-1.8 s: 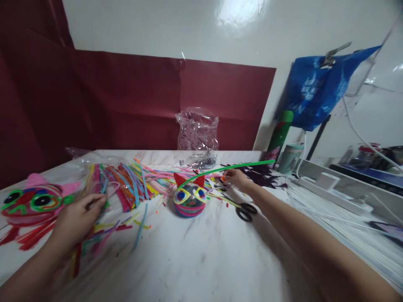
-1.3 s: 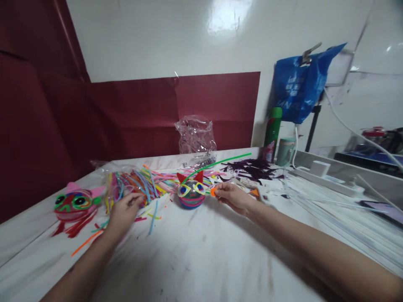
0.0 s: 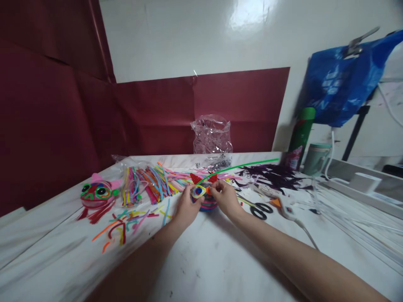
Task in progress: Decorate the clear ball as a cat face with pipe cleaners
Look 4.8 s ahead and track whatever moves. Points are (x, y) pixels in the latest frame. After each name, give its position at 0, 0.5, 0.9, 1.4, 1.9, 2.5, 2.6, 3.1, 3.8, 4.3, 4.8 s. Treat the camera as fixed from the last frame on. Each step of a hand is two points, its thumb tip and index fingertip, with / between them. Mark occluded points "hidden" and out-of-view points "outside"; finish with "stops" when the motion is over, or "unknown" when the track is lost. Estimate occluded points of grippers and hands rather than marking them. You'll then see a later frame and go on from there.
small orange pipe cleaner coil: (208, 191) (211, 190) (217, 182) (240, 182) (244, 180) (251, 177) stops
left hand: (201, 198)/(196, 186) (201, 200)/(196, 187) (199, 200)/(193, 188) (197, 196)/(190, 187) (193, 194)/(189, 186) (190, 191)/(188, 187) (189, 191)/(188, 187) (189, 191)/(188, 187) (188, 192)/(187, 187) stops
right hand: (211, 189)/(212, 192) (210, 188)/(213, 191) (218, 179)/(221, 182) (242, 174)/(241, 174) unknown

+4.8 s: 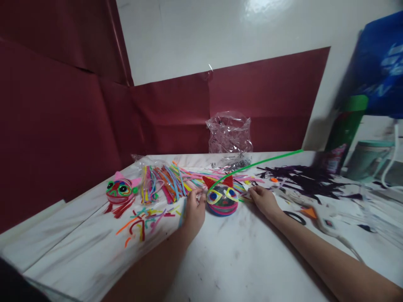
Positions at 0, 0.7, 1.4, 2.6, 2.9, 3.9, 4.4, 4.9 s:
left hand: (202, 194)/(202, 191) (175, 199)/(176, 193) (175, 199)/(174, 194) (173, 197)/(180, 195) (172, 195)/(177, 197) (173, 196)/(178, 197) (171, 196)/(178, 196) (176, 194)/(181, 192)
right hand: (249, 189)/(250, 195) (246, 192)/(246, 197) (244, 193)/(244, 198) (243, 195)/(244, 200) stops

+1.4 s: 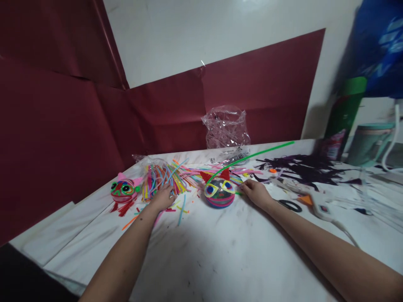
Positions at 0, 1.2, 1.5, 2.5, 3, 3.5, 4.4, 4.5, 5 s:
left hand: (175, 196)/(175, 191) (174, 193)/(181, 191) (173, 191)/(178, 193) (174, 192)/(179, 193) (172, 193)/(179, 192) (177, 191)/(181, 188) (187, 191)/(186, 193) stops

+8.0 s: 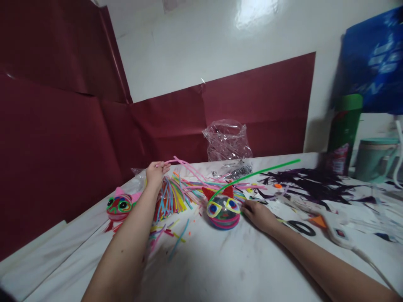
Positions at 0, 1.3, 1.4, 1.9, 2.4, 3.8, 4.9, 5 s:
long pink pipe cleaner: (192, 170) (289, 282) (284, 285) (282, 261) (276, 272) (221, 298) (217, 294) (216, 295)
right hand: (244, 208)/(243, 212) (238, 227)/(245, 235) (237, 224)/(249, 236) (242, 219)/(249, 227) (237, 233)/(244, 243) (240, 222)/(244, 233) (236, 227)/(240, 235) (235, 230)/(242, 236)

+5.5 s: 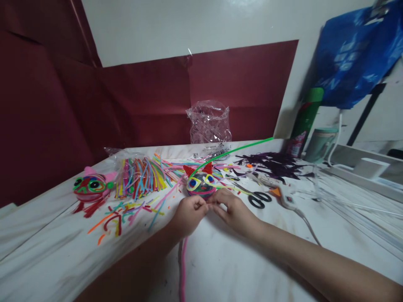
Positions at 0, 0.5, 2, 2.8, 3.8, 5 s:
long pink pipe cleaner: (184, 252) (180, 256) (182, 257) (178, 258) (186, 256) (185, 257)
right hand: (210, 203)/(210, 208) (213, 207)/(214, 214) (213, 201)/(214, 209) (212, 205)/(211, 209) (211, 200)/(218, 210) (211, 201)/(210, 207)

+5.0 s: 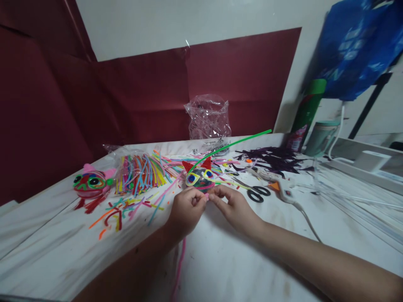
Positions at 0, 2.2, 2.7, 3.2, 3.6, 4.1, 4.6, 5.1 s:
long pink pipe cleaner: (183, 249) (193, 243) (181, 250) (190, 248) (186, 246) (188, 244) (177, 249) (183, 248)

